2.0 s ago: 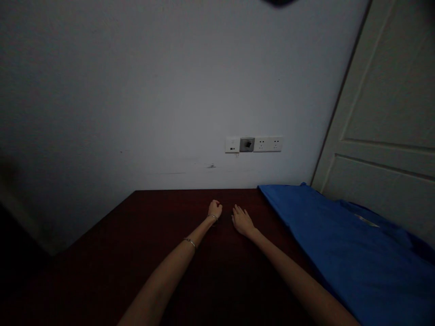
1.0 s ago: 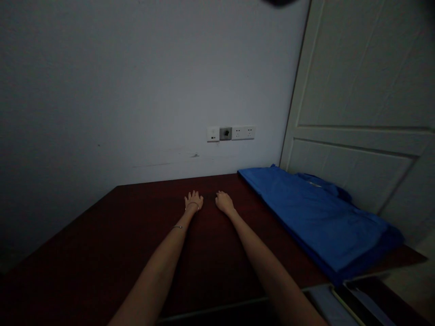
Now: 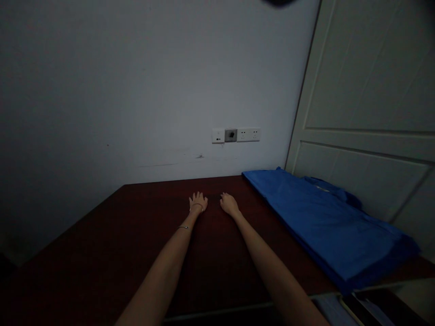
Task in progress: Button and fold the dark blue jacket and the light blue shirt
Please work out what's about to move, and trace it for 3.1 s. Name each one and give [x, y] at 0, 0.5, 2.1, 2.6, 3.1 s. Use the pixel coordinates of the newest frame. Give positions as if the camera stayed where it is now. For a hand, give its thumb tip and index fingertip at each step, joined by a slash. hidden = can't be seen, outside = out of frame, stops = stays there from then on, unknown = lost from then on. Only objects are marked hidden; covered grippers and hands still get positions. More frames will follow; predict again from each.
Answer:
light blue shirt: [318, 218] [318, 218] [315, 216] [306, 189] [265, 134]
dark blue jacket: [372, 271] [372, 271] [390, 247] [292, 190] [293, 166]
left hand: [205, 198]/[202, 194] [206, 197]/[203, 194] [251, 179]/[251, 181] [253, 161]/[254, 162] [231, 134]/[235, 131]
right hand: [221, 200]/[220, 197] [222, 199]/[220, 195] [316, 244]/[297, 233] [340, 212]/[321, 206] [343, 141]/[335, 147]

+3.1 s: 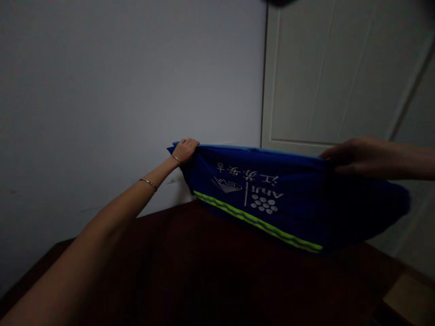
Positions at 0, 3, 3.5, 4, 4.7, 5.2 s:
light blue shirt: [235, 147] [236, 237] [236, 237] [235, 237] [233, 237] [231, 236]
dark blue jacket: [279, 195] [224, 268] [235, 271] stops
right hand: [333, 158]/[322, 164] [282, 279]/[262, 265] [274, 208]/[269, 205] [267, 210]/[266, 208] [265, 212]/[266, 208] [267, 208]/[269, 200]

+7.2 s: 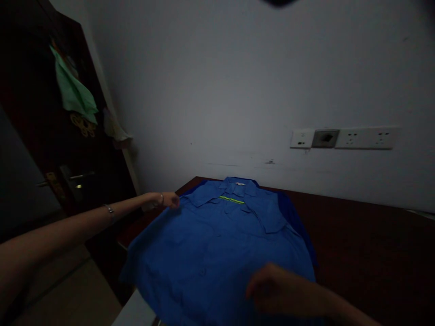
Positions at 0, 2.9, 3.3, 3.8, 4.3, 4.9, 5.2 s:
left hand: [174, 209]/[178, 209] [247, 192]/[248, 195] [246, 194]/[247, 194] [239, 191]/[241, 188] [226, 190]/[227, 193] [230, 194]/[231, 199] [229, 198]/[229, 200]
right hand: [262, 312]/[247, 303] [283, 194]/[281, 195] [313, 205]/[312, 206] [313, 203]/[318, 201] [240, 195]/[238, 195] [236, 199]/[232, 198] [236, 199]/[232, 198]

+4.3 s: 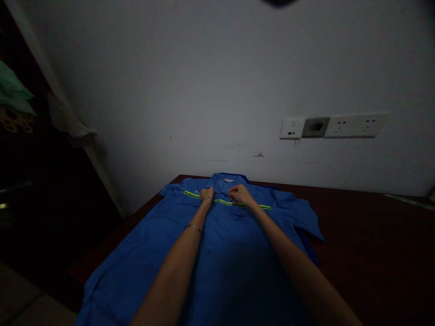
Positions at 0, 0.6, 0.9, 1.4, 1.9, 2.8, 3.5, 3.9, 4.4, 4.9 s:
left hand: [214, 189]/[215, 193] [219, 194]/[220, 199] [217, 198]/[218, 201] [220, 200]/[217, 205] [222, 202]/[220, 204] [220, 202]/[219, 204] [220, 201]/[219, 202] [220, 202]/[221, 205] [216, 213]/[224, 211] [223, 203]/[220, 205]
right hand: [229, 195]/[227, 195] [225, 199]/[221, 198] [226, 200]/[221, 199] [223, 200]/[220, 199] [223, 199]/[221, 198] [222, 198]/[220, 198] [224, 197]/[221, 198] [219, 196]/[222, 199] [224, 198]/[223, 199] [223, 200]/[221, 200]

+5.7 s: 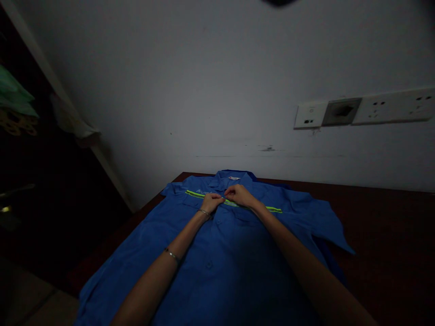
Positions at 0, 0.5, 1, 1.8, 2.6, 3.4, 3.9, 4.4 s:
left hand: [225, 200]/[223, 201] [221, 194]/[218, 197] [224, 194]/[222, 196] [221, 195]/[219, 197] [221, 191]/[219, 195] [222, 198]/[222, 198] stops
right hand: [228, 197]/[224, 197] [228, 193]/[225, 194] [229, 192]/[225, 192] [227, 191]/[223, 191] [219, 193]/[223, 195] [228, 198]/[225, 198] stops

